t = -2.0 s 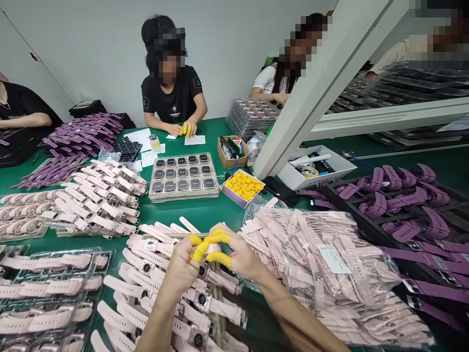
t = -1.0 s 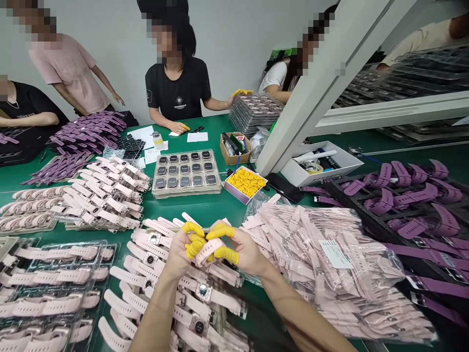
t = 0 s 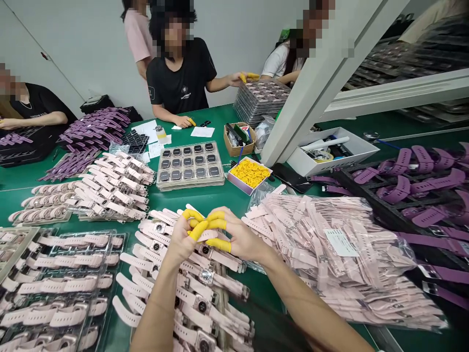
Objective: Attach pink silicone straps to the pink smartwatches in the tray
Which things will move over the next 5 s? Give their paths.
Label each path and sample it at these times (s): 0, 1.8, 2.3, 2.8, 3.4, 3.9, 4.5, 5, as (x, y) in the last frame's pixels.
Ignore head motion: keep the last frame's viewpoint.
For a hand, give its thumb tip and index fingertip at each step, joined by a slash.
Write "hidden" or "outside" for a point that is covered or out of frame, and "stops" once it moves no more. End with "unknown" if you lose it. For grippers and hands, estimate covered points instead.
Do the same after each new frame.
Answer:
pink smartwatch with strap: (207, 236) (176, 239) hidden hidden hidden hidden hidden hidden
pink smartwatch with strap: hidden (216, 243) (225, 233) (220, 232) (219, 233) (220, 230) (203, 234) (198, 235)
left hand: (210, 224)/(202, 222) (146, 231)/(141, 225) (201, 222)/(226, 215) (208, 232)/(216, 211) (203, 233)/(212, 219) (202, 232)/(216, 216) (187, 221)/(196, 212) (164, 215)/(174, 217)
right hand: (207, 244)/(202, 232) (251, 268)/(242, 249) (286, 268)/(272, 257) (224, 228)/(218, 218) (218, 225)/(215, 214) (213, 226)/(214, 220) (204, 237)/(199, 229) (200, 243)/(196, 232)

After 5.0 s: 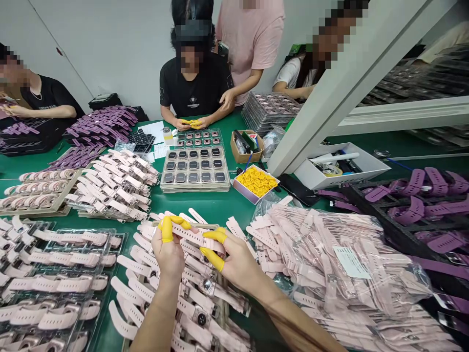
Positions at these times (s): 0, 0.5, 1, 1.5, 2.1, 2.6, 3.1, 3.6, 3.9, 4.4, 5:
pink smartwatch with strap: (203, 242) (203, 243) (204, 245) (221, 238) (215, 240) (214, 238) (205, 242) (206, 243) (218, 235) (208, 238) (214, 240)
left hand: (170, 217)/(179, 220) (170, 219)/(177, 219) (179, 220)/(189, 221) (218, 245)/(220, 224) (204, 237)/(207, 217) (212, 237)/(216, 226) (203, 221)/(198, 226) (203, 225)/(201, 225) (216, 240)/(217, 220) (197, 232)/(195, 218) (205, 236)/(203, 248)
right hand: (204, 249)/(200, 237) (206, 249)/(205, 243) (207, 251)/(202, 245) (223, 234)/(222, 234) (222, 245)/(214, 234) (212, 242)/(208, 233) (210, 244)/(205, 235) (212, 243)/(207, 239) (227, 233)/(227, 224) (218, 246)/(206, 236) (222, 248)/(215, 235)

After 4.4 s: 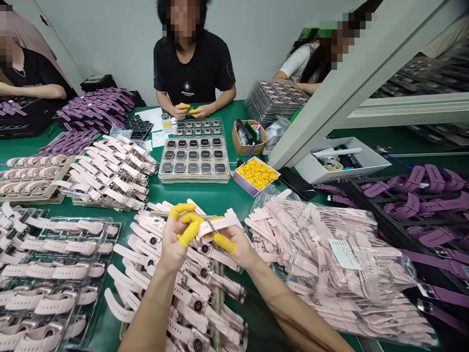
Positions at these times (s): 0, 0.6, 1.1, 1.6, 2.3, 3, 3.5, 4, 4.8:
pink smartwatch with strap: (208, 230) (216, 233) (216, 236) (218, 236) (232, 255) (231, 248) (237, 243) (195, 221) (190, 226)
left hand: (197, 224)/(195, 209) (206, 228)/(202, 239) (213, 231)/(209, 235) (212, 228)/(206, 237) (215, 239)/(204, 224) (223, 238)/(203, 224) (221, 228)/(204, 218) (183, 206)/(180, 205) (159, 209)/(164, 204)
right hand: (218, 238)/(205, 227) (222, 241)/(215, 227) (214, 241)/(209, 229) (216, 240)/(211, 228) (228, 260)/(213, 239) (222, 255)/(211, 239) (220, 242)/(213, 226) (230, 224)/(228, 200) (233, 223)/(223, 208)

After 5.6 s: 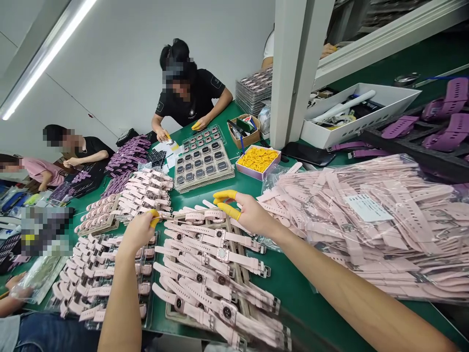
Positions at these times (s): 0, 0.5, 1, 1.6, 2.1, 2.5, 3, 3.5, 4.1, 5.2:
pink smartwatch with strap: hidden (175, 225) (183, 229) (213, 211) (222, 211) (221, 212) (221, 213) (219, 219) (202, 224) (203, 227)
left hand: (151, 221)/(156, 220) (157, 221)/(161, 218) (139, 220)/(136, 219) (206, 205)/(208, 197) (215, 215)/(221, 204) (216, 217)/(220, 206) (218, 220)/(221, 212) (217, 211)/(221, 201) (170, 209)/(179, 205) (177, 209)/(185, 203)
right hand: (218, 205)/(213, 198) (194, 250)/(192, 229) (205, 240)/(200, 240) (214, 212)/(215, 212) (220, 209)/(215, 201) (217, 208)/(216, 200) (214, 211)/(216, 206) (220, 216)/(215, 210) (212, 228)/(207, 221) (210, 230)/(204, 227)

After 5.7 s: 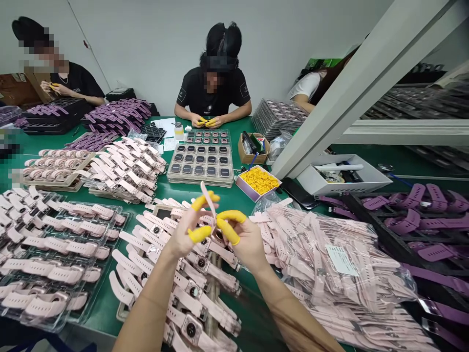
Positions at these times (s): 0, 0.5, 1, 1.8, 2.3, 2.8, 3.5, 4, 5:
pink smartwatch with strap: (214, 223) (220, 222) (217, 224) (222, 229) (219, 227) (214, 228) (221, 231) (220, 220) (173, 201)
left hand: (216, 225)/(217, 199) (210, 220)/(215, 199) (207, 220)/(214, 214) (218, 224)/(215, 230) (219, 223)/(212, 227) (214, 216)/(211, 222) (220, 222)/(210, 215) (214, 212)/(209, 208) (167, 191)/(165, 181)
right hand: (217, 222)/(216, 221) (223, 226)/(220, 214) (220, 232)/(217, 222) (225, 236)/(221, 222) unknown

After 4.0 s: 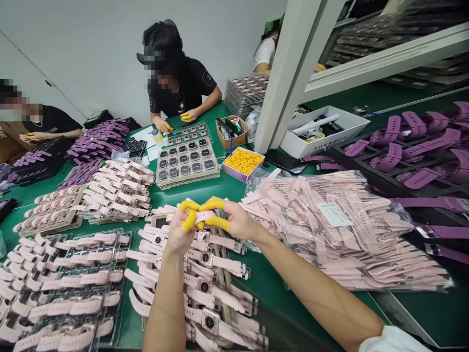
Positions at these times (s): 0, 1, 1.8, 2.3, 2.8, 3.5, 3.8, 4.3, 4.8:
pink smartwatch with strap: (204, 218) (157, 214) (171, 219) (153, 229) (153, 229) hidden hidden hidden hidden
pink smartwatch with strap: hidden hidden (201, 232) (217, 249) (224, 203) (216, 216) (215, 215) (217, 213) (199, 222)
left hand: (195, 212)/(195, 208) (147, 207)/(145, 197) (162, 217)/(161, 217) (197, 237)/(223, 232) (208, 214)/(208, 196) (205, 220)/(206, 197) (205, 222)/(206, 198) (209, 222)/(214, 204) (177, 207)/(186, 200)
right hand: (205, 221)/(197, 213) (215, 231)/(215, 229) (225, 234)/(215, 223) (262, 289)/(243, 284) (224, 204)/(221, 197) (218, 204)/(214, 195) (214, 211)/(211, 204) (208, 213)/(211, 213) (205, 229)/(197, 222)

